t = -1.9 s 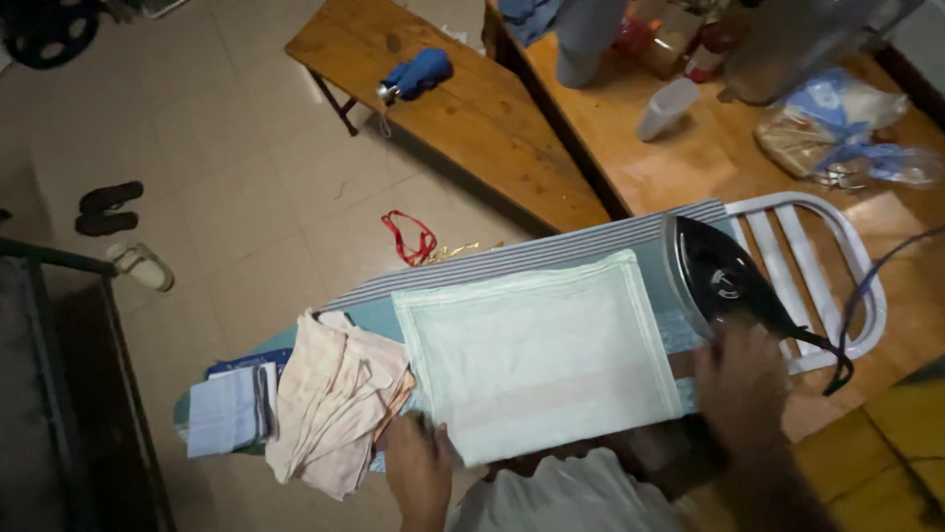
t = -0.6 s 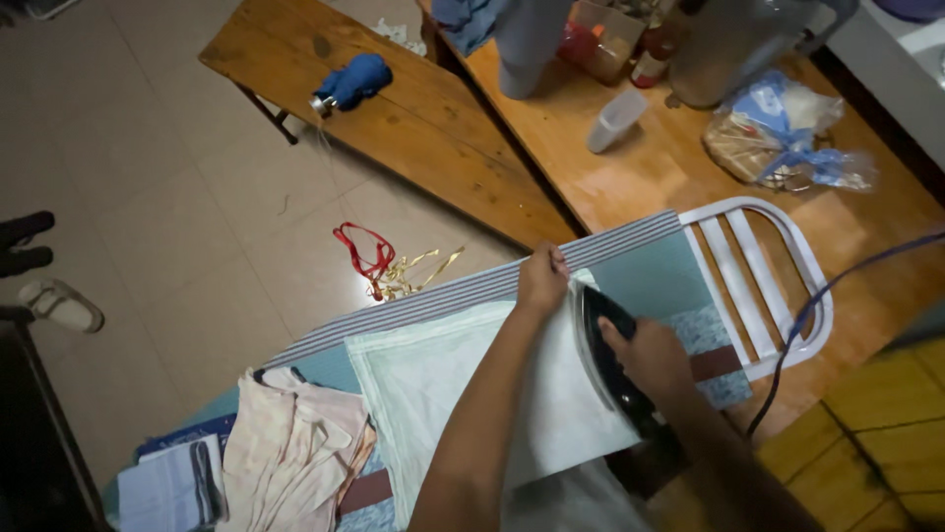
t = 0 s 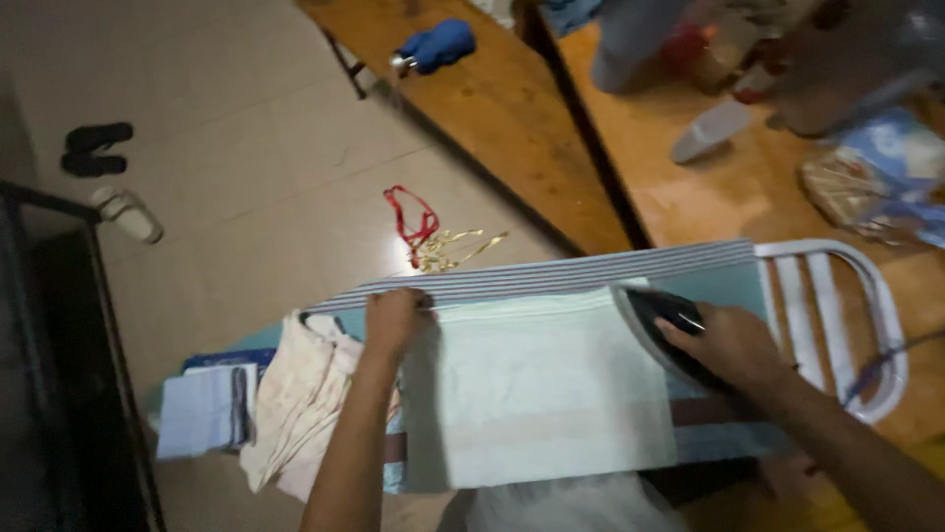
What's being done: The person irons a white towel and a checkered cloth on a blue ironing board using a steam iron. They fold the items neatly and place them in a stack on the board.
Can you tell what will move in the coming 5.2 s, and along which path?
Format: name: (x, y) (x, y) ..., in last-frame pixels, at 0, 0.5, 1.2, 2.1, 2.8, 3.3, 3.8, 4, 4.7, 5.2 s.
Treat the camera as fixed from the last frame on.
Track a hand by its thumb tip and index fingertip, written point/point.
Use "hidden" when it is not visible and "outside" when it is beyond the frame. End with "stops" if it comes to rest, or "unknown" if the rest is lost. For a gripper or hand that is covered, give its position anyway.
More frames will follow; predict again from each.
black steam iron: (676, 337) (594, 324) (449, 334) (603, 398) (492, 439) (701, 382) (717, 377) (717, 377) (717, 377) (706, 361)
white cloth with pale green border: (534, 387) (520, 391) (521, 402) (513, 393) (518, 382) (514, 389) (522, 410) (508, 420) (503, 442) (509, 382)
left hand: (431, 318)/(426, 308) (380, 306)/(380, 313) (391, 361)/(368, 356) (388, 437)/(386, 442) (396, 436)/(389, 443) (407, 468)/(391, 471) (411, 494)/(404, 496) (381, 510)/(376, 501) (440, 328)/(439, 319) (453, 305)/(439, 282)
right hand: (662, 327)/(697, 324) (578, 336)/(611, 312) (416, 343)/(459, 316) (580, 371)/(617, 383) (450, 442)/(495, 431) (688, 329)/(735, 355) (454, 345)/(450, 303) (444, 359)/(448, 343) (635, 381)/(662, 377) (693, 349)/(737, 322)

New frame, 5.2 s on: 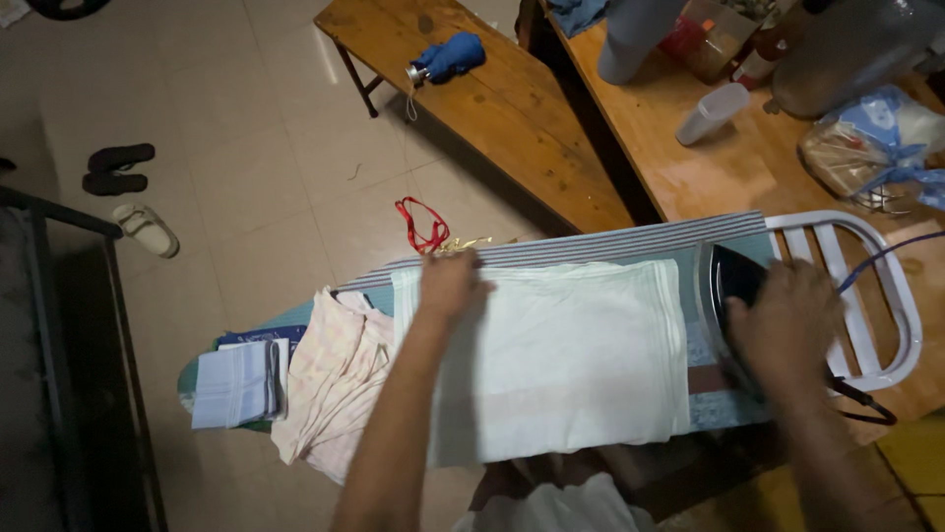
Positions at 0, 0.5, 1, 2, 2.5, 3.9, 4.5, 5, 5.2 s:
black steam iron: (746, 318) (753, 330) (775, 348) (679, 278) (562, 289) (588, 280) (483, 300) (637, 313) (600, 359)
white cloth with pale green border: (549, 359) (539, 371) (535, 365) (568, 363) (550, 368) (547, 357) (554, 372) stops
left hand: (491, 288)/(476, 267) (589, 285)/(575, 272) (654, 264)/(654, 257) (490, 295)/(480, 288) (423, 309)/(412, 298) (397, 293)/(397, 295) (406, 298)/(390, 300) (407, 325)/(404, 329) (410, 325)/(404, 324)
right hand: (733, 304)/(774, 273) (739, 285)/(762, 326) (765, 309)/(780, 347) (655, 290)/(679, 270) (533, 310)/(569, 286) (565, 290)/(611, 284) (447, 317)/(486, 288) (607, 300)/(643, 306) (564, 353)/(592, 341)

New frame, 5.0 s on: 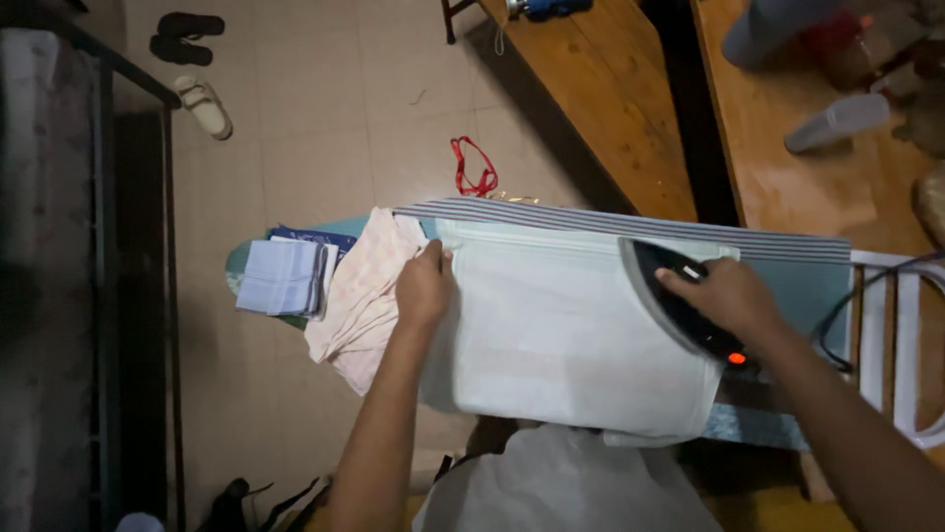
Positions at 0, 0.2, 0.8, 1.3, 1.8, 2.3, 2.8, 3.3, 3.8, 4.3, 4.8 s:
black steam iron: (684, 300) (635, 336) (598, 398) (803, 329) (923, 284) (881, 356) (891, 356) stops
white cloth with pale green border: (576, 328) (579, 335) (583, 322) (577, 326) (560, 311) (543, 305) (552, 305) (566, 255) (581, 344) (579, 361) (581, 386)
left hand: (448, 254)/(443, 257) (451, 254)/(444, 252) (458, 255)/(445, 262) (470, 244)/(467, 232) (448, 175)/(445, 171) (433, 168)/(436, 171) (447, 242)/(440, 250) (409, 159)/(421, 172) (433, 377)/(434, 375) (440, 340)/(422, 334) (453, 424)/(467, 401)
right hand: (657, 279)/(689, 296) (599, 319)/(627, 316) (550, 399)/(588, 406) (787, 294)/(795, 323) (874, 294)/(909, 289) (816, 352)/(827, 359) (654, 388)/(688, 382) (769, 300)/(800, 290) (723, 443)/(742, 433) (729, 408)/(738, 402) (687, 468)/(709, 455)

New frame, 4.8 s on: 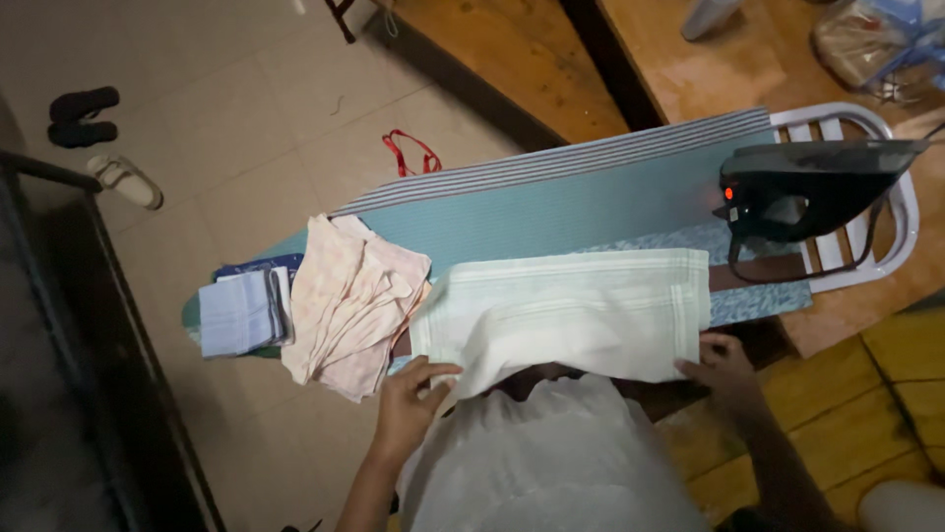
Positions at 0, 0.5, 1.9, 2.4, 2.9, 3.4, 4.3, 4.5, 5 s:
white cloth with pale green border: (564, 316) (564, 332) (554, 310) (555, 310) (551, 315) (506, 241) (564, 273) stops
left hand: (453, 389)/(459, 363) (460, 435)/(462, 416) (428, 282)/(427, 278) (430, 277)/(437, 270) (371, 291)/(370, 292) (288, 249)/(298, 239) (443, 381)/(456, 367) (444, 385)/(458, 366) (452, 384)/(462, 365)
right hand: (685, 359)/(701, 341) (699, 388)/(695, 384) (679, 274)/(681, 264) (681, 270)/(684, 266) (744, 280)/(739, 281) (717, 180)/(734, 181) (717, 305)/(715, 295) (725, 302)/(723, 295) (733, 303)/(729, 286)

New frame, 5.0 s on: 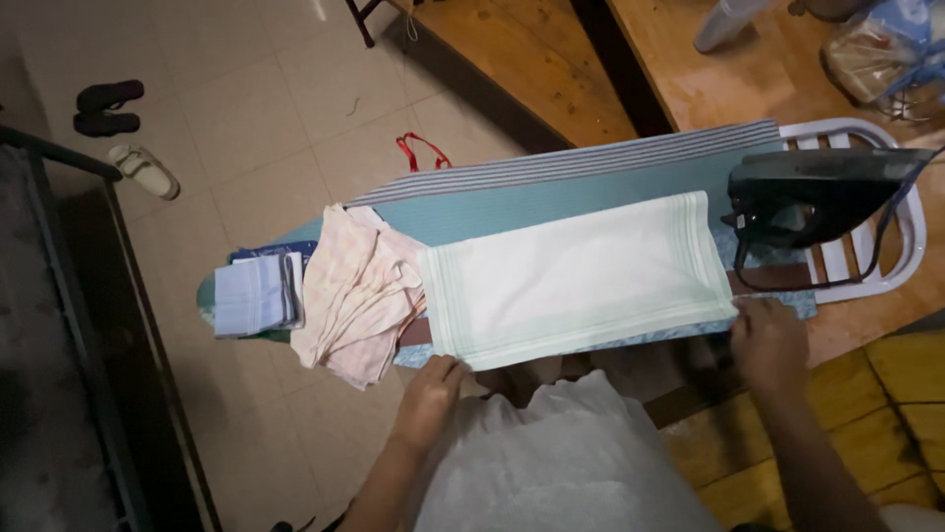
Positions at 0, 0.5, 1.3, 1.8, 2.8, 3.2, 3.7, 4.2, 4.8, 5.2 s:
white cloth with pale green border: (574, 281) (572, 286) (576, 290) (569, 215) (569, 321) (565, 318) (560, 319) (572, 253) (562, 282) (552, 280)
left hand: (456, 387)/(466, 368) (510, 311)/(502, 266) (585, 257)/(579, 245) (573, 134)/(568, 136) (509, 355)/(523, 308) (498, 335)/(513, 271) (529, 263)/(542, 252) (524, 316)/(529, 311) (528, 305)/(516, 294) (502, 291)/(490, 289)
right hand: (740, 315)/(737, 298) (620, 270)/(634, 234) (609, 360)/(608, 350) (645, 214)/(620, 198) (619, 341)/(615, 329) (618, 330)/(616, 322) (611, 290)/(614, 269) (642, 313)/(617, 302) (608, 260)/(611, 257) (601, 263)/(614, 256)

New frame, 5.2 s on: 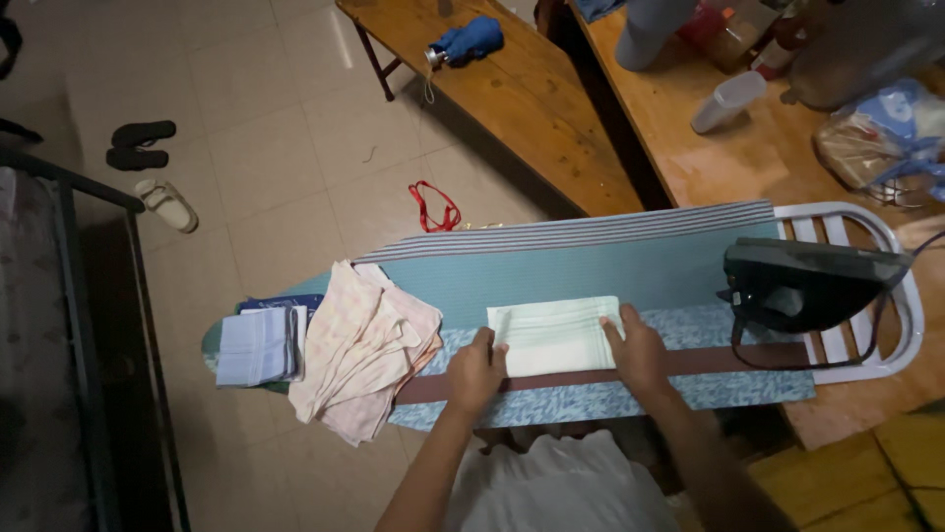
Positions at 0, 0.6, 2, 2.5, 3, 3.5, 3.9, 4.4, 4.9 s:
white cloth with pale green border: (555, 335) (565, 333) (551, 336) (552, 329) (421, 361) (304, 333) (290, 336) stops
pale pink checkered cloth: (360, 344) (360, 344) (360, 344) (360, 344) (360, 344) (360, 344) (359, 315) (308, 318) (266, 340)
left hand: (505, 343)/(493, 340) (566, 330)/(564, 284) (517, 334)/(516, 342) (523, 331)/(509, 322) (394, 353)/(392, 347) (317, 313)/(274, 285) (337, 300)/(312, 271) (303, 266)/(313, 258) (168, 199)/(168, 190)
right hand: (604, 321)/(618, 315) (600, 333)/(627, 299) (568, 308)/(582, 306) (560, 341)/(579, 333) (487, 328)/(487, 332) (405, 290)/(401, 263) (384, 273)/(389, 268) (356, 283)/(338, 230) (414, 318)/(419, 312)

